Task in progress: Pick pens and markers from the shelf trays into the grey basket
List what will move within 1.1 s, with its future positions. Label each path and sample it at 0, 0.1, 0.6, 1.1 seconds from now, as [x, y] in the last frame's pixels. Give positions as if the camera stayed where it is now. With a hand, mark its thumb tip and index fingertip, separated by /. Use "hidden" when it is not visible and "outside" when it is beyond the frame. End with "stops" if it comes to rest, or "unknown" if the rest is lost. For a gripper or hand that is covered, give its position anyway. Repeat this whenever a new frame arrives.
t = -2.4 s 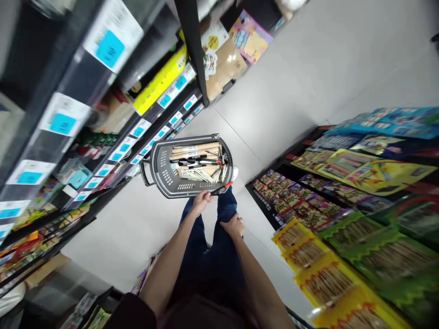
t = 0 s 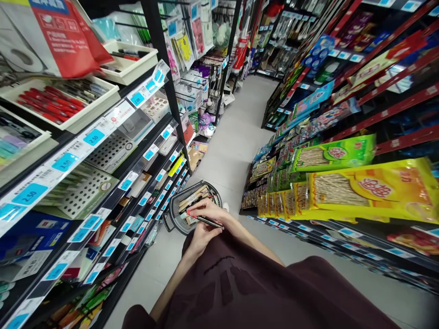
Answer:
right hand: [191, 214]/[188, 211] [190, 214]/[187, 211] [199, 202]/[197, 202] [198, 207]/[196, 208]

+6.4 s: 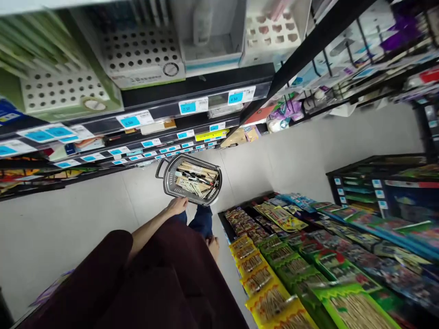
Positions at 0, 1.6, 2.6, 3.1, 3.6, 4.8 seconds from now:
pale cream-green pen: hidden hidden hidden hidden [192, 226] [204, 251]
left hand: [186, 204]/[188, 205] [200, 191]/[201, 192] [209, 196]/[211, 192] unknown

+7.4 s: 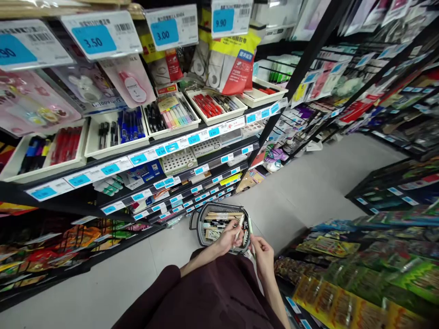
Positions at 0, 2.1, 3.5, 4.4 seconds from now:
pale cream pen: [239, 228] [187, 232] [199, 215] [186, 183]
left hand: [242, 225]/[240, 227] [192, 228]/[197, 231] [198, 217]/[204, 212] [187, 214]/[189, 207]
right hand: [251, 236]/[249, 242] [174, 159]/[178, 161] [192, 202]/[192, 196] [190, 176]/[193, 175]

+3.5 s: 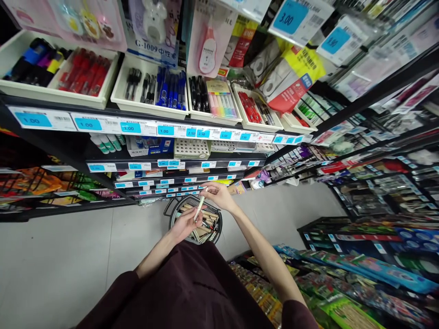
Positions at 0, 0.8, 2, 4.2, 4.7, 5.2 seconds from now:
pale cream pen: [199, 208] [204, 173] hidden hidden hidden hidden
left hand: [198, 210]/[204, 206] [187, 203]/[188, 197] [171, 212]/[172, 212] [197, 212]/[196, 210] [219, 223]/[217, 221] [219, 232]/[220, 232]
right hand: [201, 194]/[200, 188] [212, 169]/[212, 168] unknown

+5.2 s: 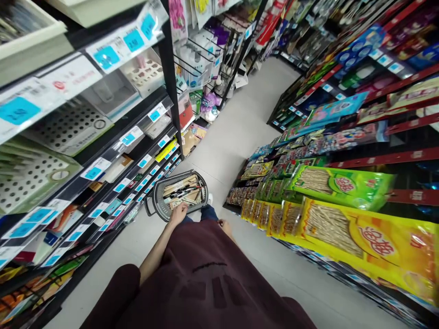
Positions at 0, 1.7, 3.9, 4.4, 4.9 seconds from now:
black-capped grey pen: hidden [196, 184] hidden [185, 168] [195, 184]
left hand: [187, 209]/[189, 207] [193, 183]/[193, 182] unknown

